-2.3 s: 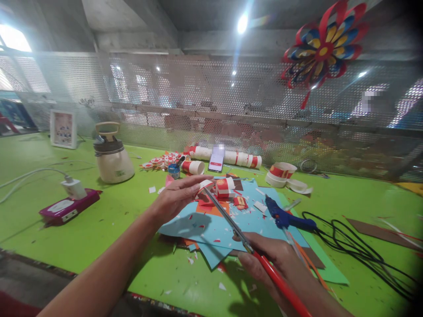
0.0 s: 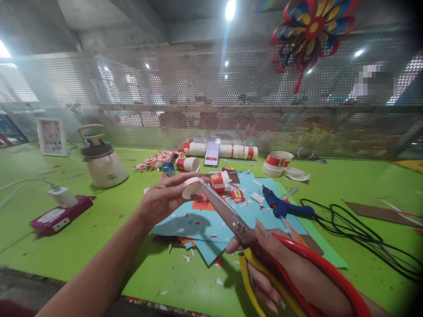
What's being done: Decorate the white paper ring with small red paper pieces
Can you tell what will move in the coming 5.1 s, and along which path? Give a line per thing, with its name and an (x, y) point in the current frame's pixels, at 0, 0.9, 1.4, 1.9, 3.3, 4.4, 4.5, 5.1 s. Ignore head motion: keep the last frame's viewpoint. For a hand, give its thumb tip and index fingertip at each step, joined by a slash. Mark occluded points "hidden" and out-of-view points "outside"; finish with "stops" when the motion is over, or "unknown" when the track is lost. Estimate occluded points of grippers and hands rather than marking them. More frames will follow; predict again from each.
large scissors with red and yellow handles: hidden hidden (246, 235) (240, 239) (241, 237) (241, 236) (239, 230) (246, 222)
left hand: (187, 187)/(202, 175) (190, 185)/(203, 175) (190, 185)/(203, 176) (186, 183)/(198, 170) (203, 196)/(204, 170) (202, 195)/(201, 171) (202, 195)/(201, 172) (192, 191)/(199, 174)

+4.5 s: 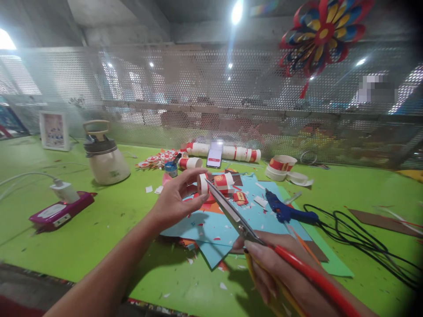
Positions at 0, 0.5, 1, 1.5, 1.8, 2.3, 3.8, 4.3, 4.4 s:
large scissors with red and yellow handles: (248, 234) (255, 226) (253, 236) (251, 248) (252, 251) (251, 251) (252, 244) (254, 242) (263, 243)
white paper ring with red pieces: (203, 185) (199, 184) (189, 187) (191, 198) (191, 201) (191, 202) (197, 193) (198, 186) (195, 183)
left hand: (209, 197)/(208, 173) (200, 192)/(206, 175) (185, 178)/(202, 183) (188, 186)/(203, 196) (186, 190)/(202, 201) (188, 191)/(203, 203) (196, 186)/(211, 190) (194, 182)/(207, 179) (192, 179)/(205, 176)
right hand: (245, 240)/(243, 269) (253, 233)/(260, 270) unknown

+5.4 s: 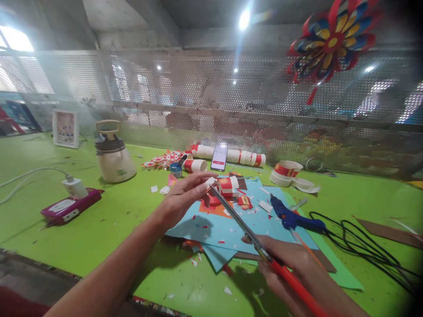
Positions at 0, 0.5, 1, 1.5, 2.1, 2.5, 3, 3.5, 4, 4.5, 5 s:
right hand: (260, 269)/(265, 282) (265, 265)/(243, 256) (262, 265)/(244, 260) (271, 267)/(242, 245) (269, 265)/(241, 250) (267, 266)/(241, 247) (268, 265)/(239, 253) unknown

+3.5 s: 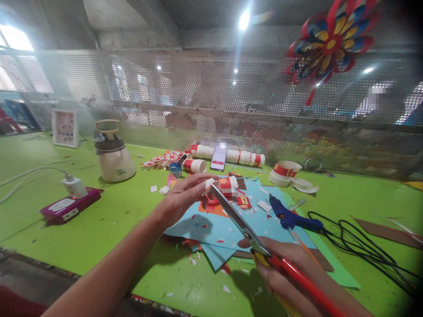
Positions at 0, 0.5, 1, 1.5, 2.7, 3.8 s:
white paper ring with red pieces: (208, 186) (208, 186) (208, 186) (209, 186) (205, 182) (197, 194)
left hand: (207, 186)/(219, 179) (207, 186)/(219, 178) (207, 187)/(219, 179) (207, 188)/(219, 179) (205, 196)/(213, 170) (190, 180)/(206, 191)

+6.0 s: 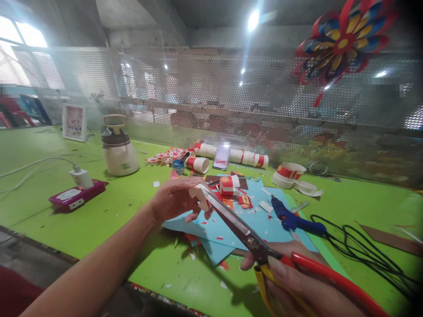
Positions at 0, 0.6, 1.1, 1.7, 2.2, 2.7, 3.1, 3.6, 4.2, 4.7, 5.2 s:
large scissors with red and yellow handles: (257, 247) (258, 248) (255, 247) (253, 247) (255, 245) (257, 251) (263, 213) (267, 211) (279, 211) (253, 237) (254, 237)
white paper ring with red pieces: (200, 196) (200, 197) (200, 197) (200, 196) (201, 196) (201, 187) (226, 201) (239, 224) (231, 201) (213, 179) (210, 176)
left hand: (197, 185)/(206, 197) (199, 187)/(206, 197) (199, 187)/(205, 196) (201, 187)/(206, 196) (203, 186)/(209, 195) (200, 177)/(214, 185) (222, 202)/(234, 194) (240, 237)/(257, 216) (230, 205)/(241, 190) (214, 187)/(215, 164) (215, 188)/(214, 161)
right hand: (267, 263)/(247, 267) (265, 253)/(242, 269) (261, 260)/(246, 270) (260, 260)/(243, 270) (253, 255)/(250, 276) (252, 267)/(252, 274) (257, 233)/(252, 232) (254, 231)/(249, 214) (264, 221)/(259, 211) (240, 251)/(242, 244) (241, 253)/(241, 240)

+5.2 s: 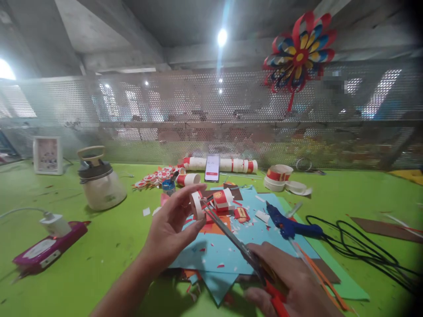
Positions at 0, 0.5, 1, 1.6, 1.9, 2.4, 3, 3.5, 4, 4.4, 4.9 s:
large scissors with red and yellow handles: (254, 263) (253, 257) (253, 257) (254, 258) (255, 257) (256, 258) (255, 257) (255, 257) (256, 261) (259, 254) (265, 258)
white paper ring with red pieces: (198, 205) (196, 205) (199, 207) (201, 207) (201, 207) (200, 206) (199, 205) (201, 208) (201, 210) (201, 213) (199, 219)
left hand: (205, 219)/(201, 188) (200, 215)/(198, 186) (202, 219)/(201, 188) (203, 218)/(203, 190) (205, 218)/(203, 190) (206, 217)/(202, 189) (204, 217)/(201, 188) (205, 218)/(202, 190) (205, 218)/(204, 191) (204, 221)/(210, 198) (201, 223)/(210, 201)
right hand: (244, 288)/(242, 269) (246, 279)/(246, 249) (248, 276)/(246, 249) (265, 270)/(248, 244) (266, 265)/(250, 243) (264, 269)/(249, 243) (260, 272)/(248, 243) (260, 275)/(249, 245) (268, 277)/(248, 266) (264, 269)/(256, 280) (267, 265)/(258, 267)

